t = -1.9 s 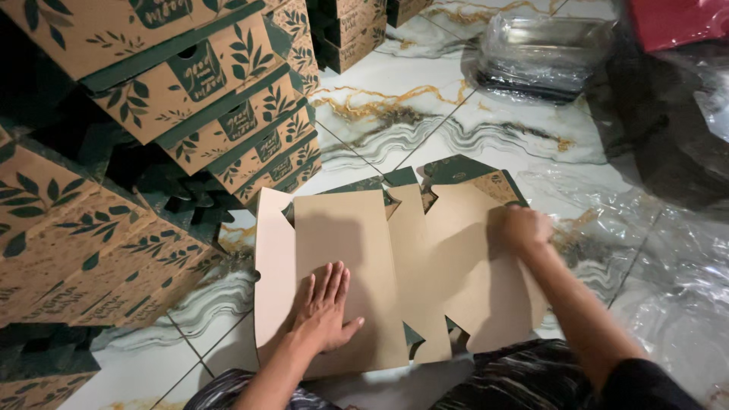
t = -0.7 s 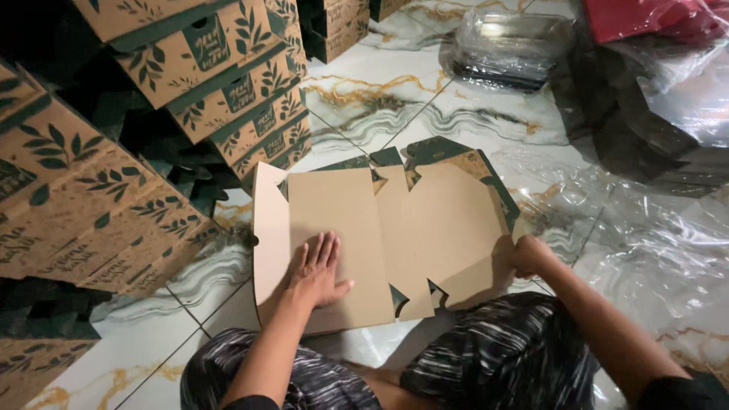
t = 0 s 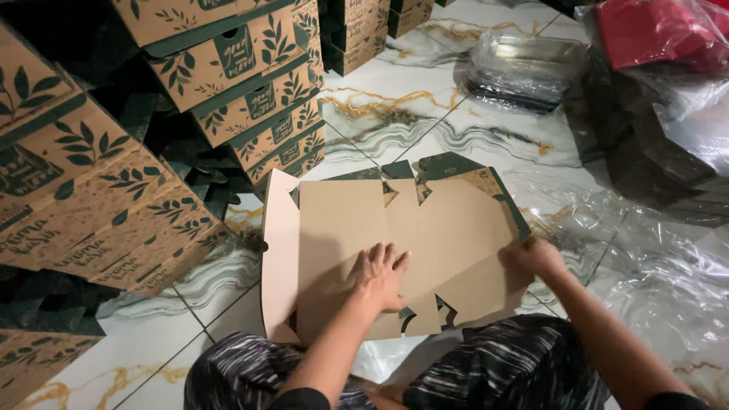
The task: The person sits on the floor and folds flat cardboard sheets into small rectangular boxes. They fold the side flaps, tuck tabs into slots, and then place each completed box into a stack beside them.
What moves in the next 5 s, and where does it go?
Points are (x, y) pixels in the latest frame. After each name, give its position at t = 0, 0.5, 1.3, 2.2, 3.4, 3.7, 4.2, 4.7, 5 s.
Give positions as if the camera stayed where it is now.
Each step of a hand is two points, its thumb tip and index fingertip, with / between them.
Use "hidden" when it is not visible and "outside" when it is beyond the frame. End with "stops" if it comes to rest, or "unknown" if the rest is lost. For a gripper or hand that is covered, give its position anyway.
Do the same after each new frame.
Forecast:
stack of flat cardboard box sheets: (393, 253) (362, 258) (369, 264) (416, 243) (413, 252) (410, 256) (411, 261) (407, 261) (404, 264)
left hand: (398, 302)/(405, 253) (410, 286)/(413, 247) (412, 306)/(408, 265) (447, 292)/(447, 273) (451, 287)/(449, 271) (445, 297)/(447, 284) (443, 310)/(449, 301) (444, 307)/(443, 301) (442, 300)/(442, 296)
right hand: (504, 245)/(517, 244) (402, 244)/(404, 233) (381, 238)/(375, 235) (544, 218)/(553, 212) (511, 304)/(493, 294) (492, 282)/(491, 278) (470, 192)/(462, 182) (472, 200)/(471, 195) (494, 234)/(478, 211)

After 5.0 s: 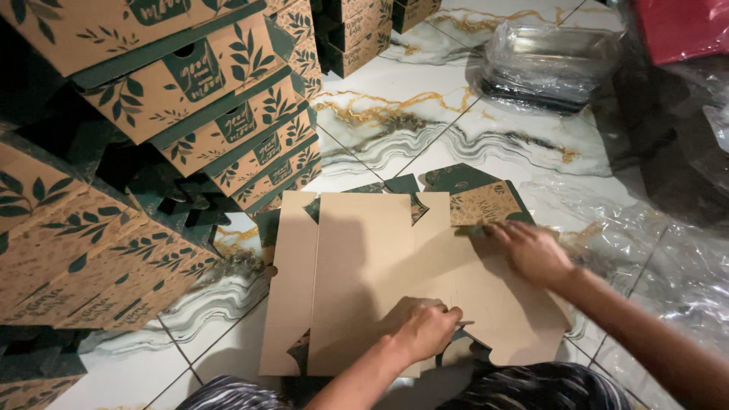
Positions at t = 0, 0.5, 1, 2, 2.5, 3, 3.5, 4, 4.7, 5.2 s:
stack of flat cardboard box sheets: (410, 282) (405, 282) (399, 287) (398, 296) (403, 281) (391, 273) (392, 278) (395, 283) (438, 286) (438, 274)
left hand: (452, 325)/(452, 321) (457, 337)/(456, 326) (459, 329)/(451, 319) (376, 352)/(372, 330) (377, 291)/(363, 271) (373, 292)/(356, 278) (374, 293)/(357, 278) (372, 300)/(355, 286) (363, 242)/(330, 213) (337, 257)/(338, 250)
right hand: (511, 249)/(493, 222) (445, 210)/(432, 191) (427, 222)/(431, 206) (447, 232)/(427, 219) (419, 234)/(421, 223) (365, 210)/(360, 188) (375, 217)/(377, 193) (387, 266)/(362, 238) (419, 230)/(405, 222) (405, 217)/(403, 213)

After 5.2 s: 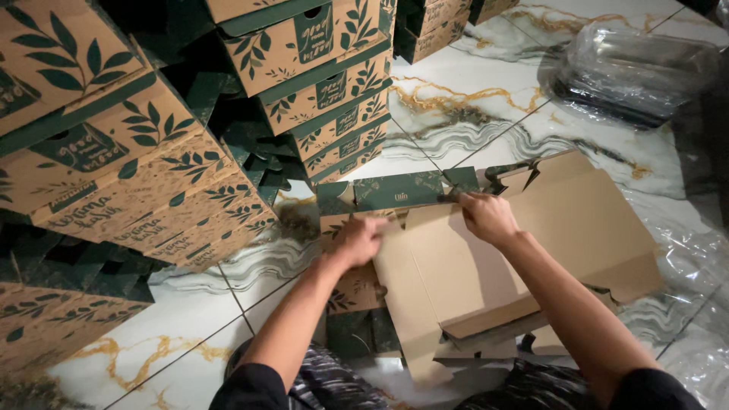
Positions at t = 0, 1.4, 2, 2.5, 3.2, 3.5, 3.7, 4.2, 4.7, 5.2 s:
stack of flat cardboard box sheets: (507, 262) (469, 274) (496, 357) stops
leaf-printed cardboard box: hidden (465, 235) (533, 237) (515, 264) (508, 242) (470, 248) (457, 239) (453, 255) (467, 271) (453, 247)
left hand: (389, 235)/(390, 229) (378, 242)/(348, 209) (407, 236)/(362, 207) (442, 211)/(446, 216) (512, 232)/(508, 220) (537, 238)/(543, 235) (540, 245)/(553, 238) (533, 261)/(537, 254) (486, 282)/(553, 241) (511, 247)/(512, 239)
right hand: (463, 206)/(462, 202) (571, 240)/(600, 245) outside outside (679, 222)/(655, 210) (617, 280)/(597, 234) (590, 295)/(577, 249) (583, 293)/(578, 265) (504, 355)/(535, 266) (562, 303)/(561, 282)

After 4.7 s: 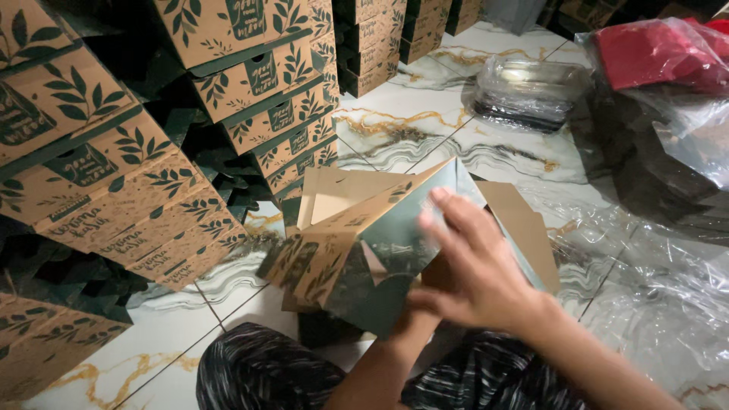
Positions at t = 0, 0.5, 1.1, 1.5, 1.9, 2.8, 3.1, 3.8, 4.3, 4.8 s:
leaf-printed cardboard box: (393, 239) (386, 228) (389, 220) (420, 167) (371, 233) (373, 232) (377, 234) (386, 236) (376, 244) (364, 250)
left hand: (413, 250)/(459, 213) (438, 228)/(439, 223) (429, 229)/(431, 223) (489, 195)/(490, 175) (431, 261)/(434, 256) (416, 228)/(416, 226) (426, 231)/(430, 229) (428, 237)/(442, 232) (401, 231)/(418, 217) (370, 248)/(383, 219)
right hand: (420, 292)/(428, 219) (455, 246)/(446, 227) (460, 226)/(451, 199) (518, 181)/(523, 156) (488, 233)/(483, 174) (457, 267)/(460, 237) (458, 262)/(452, 237) (429, 262)/(455, 218) (389, 232)/(382, 208) (422, 238)/(418, 218)

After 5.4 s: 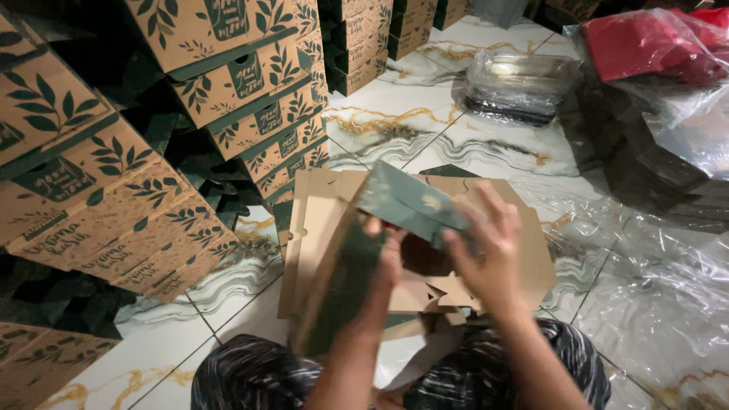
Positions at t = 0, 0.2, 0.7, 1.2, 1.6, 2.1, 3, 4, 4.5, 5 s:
leaf-printed cardboard box: (393, 233) (391, 232) (371, 239) (376, 230) (411, 188) (393, 239) (428, 138) (355, 116) stops
leaf-printed cardboard box: hidden hidden hidden hidden hidden hidden (407, 244) (419, 250) (406, 228) (374, 233)
left hand: (358, 211)/(381, 192) (335, 214)/(363, 197) (408, 238)/(408, 232) (421, 231)/(418, 230) (444, 268)/(429, 267) (389, 262)/(389, 275) (361, 256)/(348, 237) (338, 258)/(307, 239) (403, 209)/(398, 209) (357, 219)/(358, 208)
right hand: (453, 232)/(458, 204) (474, 239)/(462, 224) (453, 263)/(435, 254) (449, 259)/(448, 254) (538, 196)/(518, 186) (426, 266)/(428, 241) (477, 155)/(481, 152) (399, 200)/(397, 176) (418, 228)/(411, 191) (448, 276)/(447, 237)

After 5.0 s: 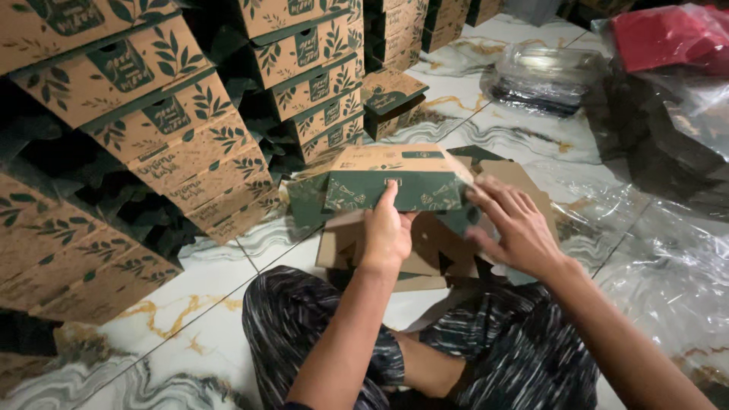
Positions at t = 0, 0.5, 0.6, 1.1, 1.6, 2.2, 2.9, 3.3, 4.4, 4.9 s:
leaf-printed cardboard box: (404, 194) (404, 179) (391, 176) (411, 189) (400, 213) (396, 204) (398, 219) (402, 212) (354, 164) (442, 126)
left hand: (391, 181)/(392, 173) (398, 174)/(397, 170) (406, 176)/(407, 172) (418, 183)/(424, 183) (440, 201)/(440, 197) (455, 215)/(458, 202) (438, 214)/(426, 189) (434, 217)/(427, 188) (516, 184)/(509, 110) (486, 151)/(484, 148)
right hand: (468, 230)/(469, 196) (503, 179)/(498, 168) (483, 199)/(473, 187) (509, 187)/(499, 164) (480, 224)/(467, 192) (442, 231)/(454, 182) (461, 210)/(467, 203) (470, 222)/(469, 214) (456, 243)/(524, 95) (537, 163)/(654, 73)

